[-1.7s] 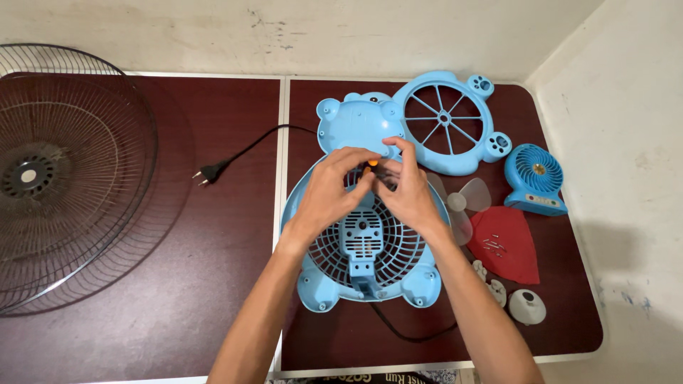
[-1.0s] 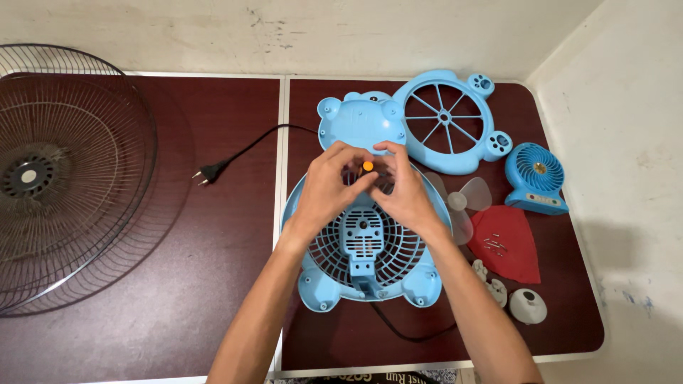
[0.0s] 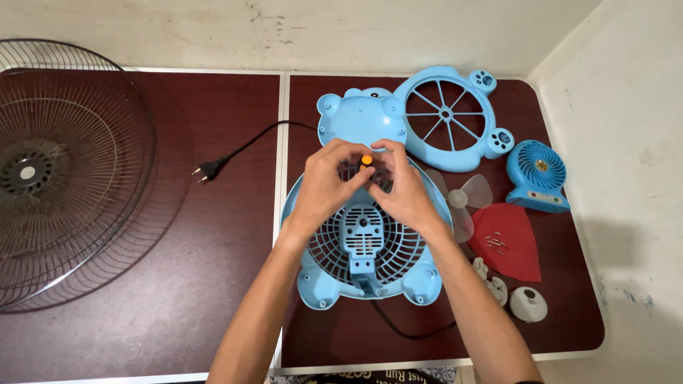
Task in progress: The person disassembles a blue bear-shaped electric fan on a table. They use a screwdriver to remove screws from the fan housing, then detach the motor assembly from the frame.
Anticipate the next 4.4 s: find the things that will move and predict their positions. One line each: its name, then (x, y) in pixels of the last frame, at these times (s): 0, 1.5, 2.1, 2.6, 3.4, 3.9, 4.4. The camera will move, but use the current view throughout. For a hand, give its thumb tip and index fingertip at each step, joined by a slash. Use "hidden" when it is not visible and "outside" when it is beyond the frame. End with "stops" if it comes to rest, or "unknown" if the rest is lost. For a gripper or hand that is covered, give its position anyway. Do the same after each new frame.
black and orange screwdriver: (366, 163) (368, 163) (360, 171) (382, 167) (393, 206) stops
left hand: (371, 172)/(369, 152) (366, 174)/(371, 153) (380, 177)/(354, 162) (379, 178)/(381, 153) (386, 215)/(388, 192) (384, 213)/(391, 192) (361, 246)/(363, 192)
right hand: (368, 183)/(376, 146) (370, 176)/(381, 142) (365, 187)/(371, 159) (380, 183)/(389, 159) (387, 220)/(396, 194) (383, 221)/(399, 197) (380, 220)/(398, 196)

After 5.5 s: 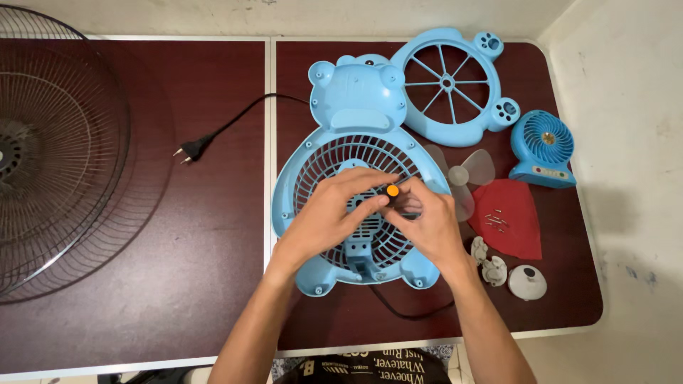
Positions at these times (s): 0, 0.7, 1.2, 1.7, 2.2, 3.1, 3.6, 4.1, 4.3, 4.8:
left hand: (387, 202)/(395, 176) (400, 210)/(394, 188) (400, 210)/(412, 188) (391, 215)/(401, 195) (397, 210)/(383, 194) (410, 225)/(396, 198) (393, 206)/(407, 190) (397, 213)/(407, 196) (396, 206)/(402, 189) (392, 207)/(404, 196)
right hand: (381, 207)/(394, 192) (381, 216)/(398, 189) (395, 207)/(394, 192) (381, 209)/(404, 185) (380, 218)/(402, 172) (382, 214)/(406, 169) (386, 218)/(408, 158) (392, 208)/(401, 163) (386, 217)/(404, 164) (393, 215)/(402, 164)

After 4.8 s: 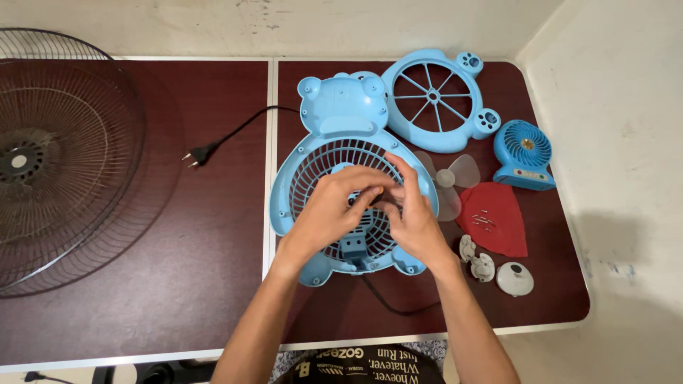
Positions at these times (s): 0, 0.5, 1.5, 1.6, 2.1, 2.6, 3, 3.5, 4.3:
left hand: (380, 191)/(390, 181) (388, 196)/(385, 183) (390, 204)/(384, 184) (391, 206)/(382, 185) (391, 206)/(385, 184) (386, 204)/(384, 184) (376, 198)/(386, 177) (379, 202)/(381, 177) (380, 203)/(379, 179)

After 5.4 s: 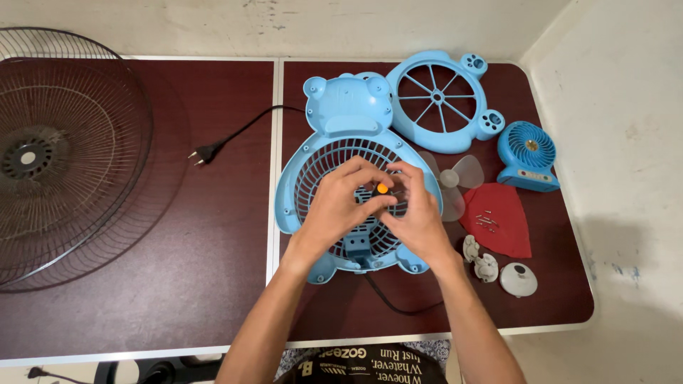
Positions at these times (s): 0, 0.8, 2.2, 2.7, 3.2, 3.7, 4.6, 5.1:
black and orange screwdriver: (381, 191) (376, 190) (376, 189) (374, 199) (380, 194) (376, 196) (378, 188) (355, 186)
left hand: (393, 202)/(388, 184) (387, 203)/(383, 181) (378, 198)/(388, 179) (371, 213)/(394, 192) (392, 211)/(384, 184) (387, 210)/(380, 186) (379, 204)/(380, 177) (353, 198)/(353, 168)
right hand: (377, 209)/(393, 166) (378, 206)/(391, 170) (380, 206)/(394, 160) (385, 207)/(391, 164) (381, 211)/(394, 164) (377, 215)/(390, 166) (379, 202)/(387, 188) (356, 203)/(365, 187)

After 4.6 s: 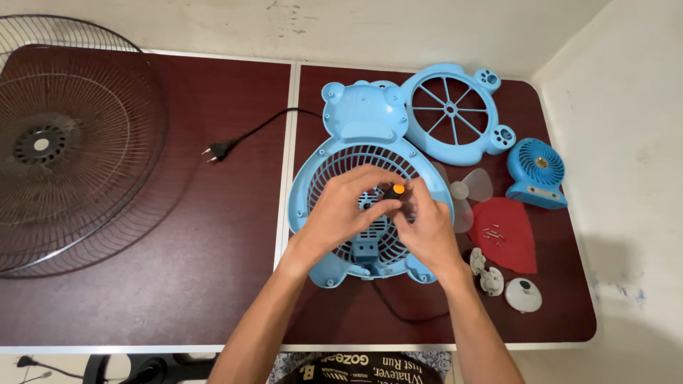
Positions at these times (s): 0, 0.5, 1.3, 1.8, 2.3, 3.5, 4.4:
black and orange screwdriver: (395, 192) (370, 188) (375, 188) (368, 195) stops
left hand: (397, 208)/(400, 181) (370, 200)/(372, 171) (333, 181)/(339, 165) (341, 179)/(346, 167) (334, 172)/(332, 156) (333, 170)/(331, 162) (365, 201)/(371, 185)
right hand: (393, 206)/(402, 192) (369, 206)/(379, 189) (363, 197)/(381, 182) (355, 206)/(373, 185) (356, 209)/(374, 189) (353, 206)/(369, 186) (357, 210)/(369, 189)

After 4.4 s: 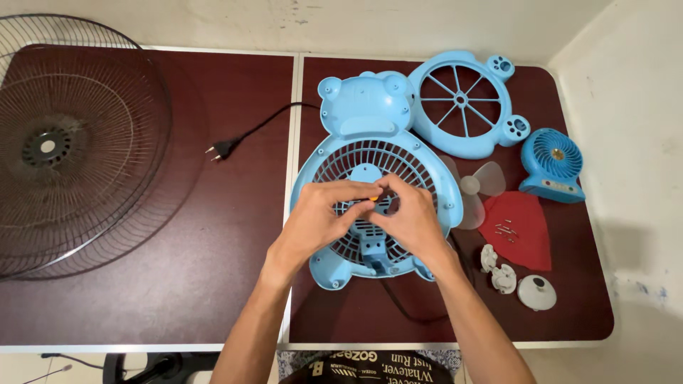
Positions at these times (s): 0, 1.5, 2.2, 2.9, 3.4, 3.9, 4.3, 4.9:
left hand: (371, 205)/(377, 189) (376, 208)/(363, 189) (375, 210)/(368, 193) (379, 205)/(385, 186) (394, 216)/(360, 197) (372, 204)/(384, 191) (384, 211)/(384, 196) (377, 203)/(388, 192)
right hand: (363, 212)/(375, 189) (378, 205)/(367, 185) (367, 206)/(376, 165) (373, 209)/(390, 155) (368, 209)/(384, 167) (363, 220)/(380, 157) (372, 212)/(382, 158) (379, 216)/(382, 159)

